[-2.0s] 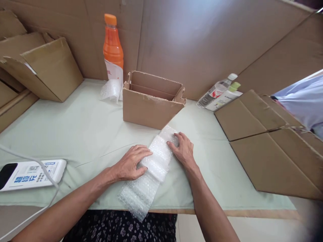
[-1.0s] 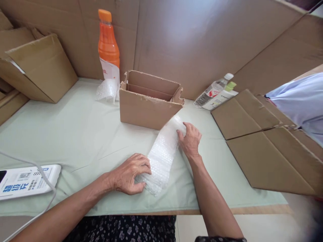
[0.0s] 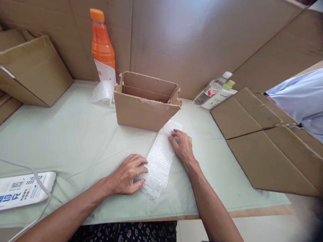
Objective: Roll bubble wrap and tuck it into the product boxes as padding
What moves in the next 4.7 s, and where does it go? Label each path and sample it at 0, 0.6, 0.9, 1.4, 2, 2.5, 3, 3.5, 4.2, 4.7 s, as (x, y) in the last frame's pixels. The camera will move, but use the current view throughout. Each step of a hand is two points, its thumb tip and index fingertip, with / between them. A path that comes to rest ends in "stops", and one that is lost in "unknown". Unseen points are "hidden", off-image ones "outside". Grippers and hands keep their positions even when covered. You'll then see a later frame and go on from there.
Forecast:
right hand: (170, 137)/(169, 136) (172, 139)/(170, 138) (175, 137)/(172, 137) (176, 137)/(174, 137) (178, 131)/(177, 128) (180, 132)/(179, 128) (173, 134)/(172, 132) (175, 136)/(172, 133) (170, 138)/(167, 135) (167, 189)/(159, 180)

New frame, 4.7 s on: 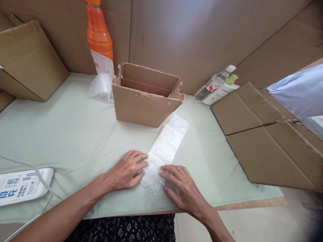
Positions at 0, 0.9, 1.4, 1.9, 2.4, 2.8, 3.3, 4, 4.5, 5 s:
long bubble wrap strip: (164, 153) (163, 151) (163, 150) (165, 152) (164, 155) (161, 164) (160, 160) (157, 159) (157, 163) (165, 153)
left hand: (141, 173)/(148, 168) (144, 171)/(153, 167) (147, 162)/(152, 154) (147, 175)/(158, 162) (152, 174)/(160, 158) (149, 166)/(152, 153) (151, 162)/(154, 150) (151, 156)/(144, 143) (155, 162)/(150, 142) (153, 130)/(158, 106)
right hand: (167, 184)/(159, 175) (166, 179)/(159, 173) (168, 175)/(170, 161) (164, 178)/(159, 172) (164, 176)/(163, 168) (161, 182)/(163, 170) (162, 178)/(166, 164) (161, 166)/(160, 153) (166, 168)/(164, 148) (171, 157)/(168, 148)

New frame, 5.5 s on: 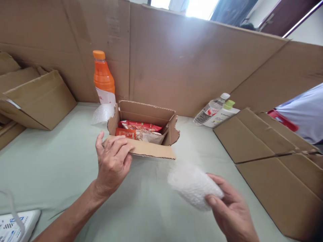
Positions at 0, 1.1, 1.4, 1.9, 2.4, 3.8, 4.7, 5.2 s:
long bubble wrap strip: (194, 186) (136, 132) (132, 132) hidden hidden hidden hidden hidden
open cardboard box with snack packets: (143, 131) (142, 129) (143, 130) (143, 130) (157, 144) outside (20, 140) (20, 140)
left hand: (127, 149)/(134, 149) (128, 145)/(134, 145) (128, 146)/(135, 145) (119, 136)/(116, 125) (128, 161)/(124, 142) outside (125, 175)/(122, 155) (143, 183)/(147, 175)
right hand: (206, 192)/(200, 178) (141, 134)/(140, 133) (134, 134)/(132, 136) (165, 148)/(169, 137) (175, 167)/(177, 165) (22, 145)/(28, 119) (117, 182)/(114, 169) (322, 191)/outside

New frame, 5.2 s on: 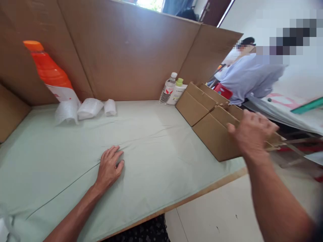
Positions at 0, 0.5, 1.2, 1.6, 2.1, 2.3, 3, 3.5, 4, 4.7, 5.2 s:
open cardboard box with red snack packets: (222, 133) (174, 144) (132, 141) (110, 137) (114, 139) (108, 138) (106, 136) (103, 128) (101, 120) (104, 116) (103, 117)
short bubble wrap strip: (110, 108) (110, 108) (110, 108) (110, 108) (123, 106) (142, 113) (153, 115) (153, 115) (153, 115) (153, 115) (156, 117)
left hand: (120, 160)/(123, 154) (111, 164)/(112, 148) (100, 161)/(100, 151) (83, 160)/(79, 153) (84, 158)/(83, 158) (84, 159)/(79, 156) (86, 162)/(81, 157) unknown
right hand: (228, 123)/(240, 113) (177, 151)/(176, 152) (154, 148)/(150, 144) unknown

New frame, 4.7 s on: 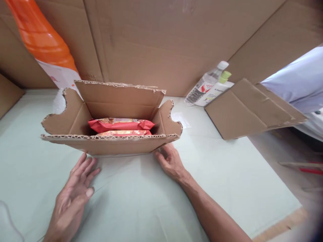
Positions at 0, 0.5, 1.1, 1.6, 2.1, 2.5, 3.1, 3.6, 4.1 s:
short bubble wrap strip: (181, 120) (183, 123) (175, 187) (154, 206) (146, 224) outside (123, 219) stops
left hand: (91, 182)/(89, 161) (96, 184)/(97, 174) (118, 213)/(122, 194) (130, 227)/(129, 205) (118, 212)/(120, 212) (105, 208)/(102, 177) outside/(113, 216) outside outside/(115, 241)
right hand: (158, 151)/(153, 142) (166, 137)/(163, 132) (175, 230)/(165, 222) (178, 202)/(180, 190) (178, 227)/(175, 205) outside outside outside outside

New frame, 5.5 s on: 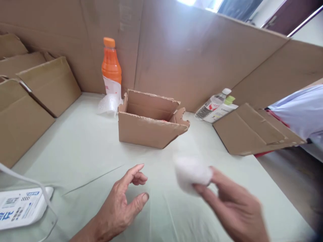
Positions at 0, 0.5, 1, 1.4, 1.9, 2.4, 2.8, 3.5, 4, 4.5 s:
open cardboard box with red snack packets: (150, 121) (150, 121) (150, 121) (154, 121) (150, 131) (72, 119) (66, 101) (70, 90) stops
short bubble wrap strip: (192, 173) (150, 116) (152, 119) stops
curled bubble wrap piece: (108, 105) (108, 105) (108, 105) (108, 105) (108, 105) (108, 105) (108, 105) (108, 105) (102, 104) (132, 116)
right hand: (195, 182)/(191, 179) (160, 111)/(161, 116) (173, 106)/(164, 103) (174, 138)/(177, 129) (170, 147)/(171, 144) (98, 125)/(102, 112) (89, 138)/(86, 125) (103, 126)/(98, 123) (110, 109)/(107, 108) (148, 125)/(147, 121)

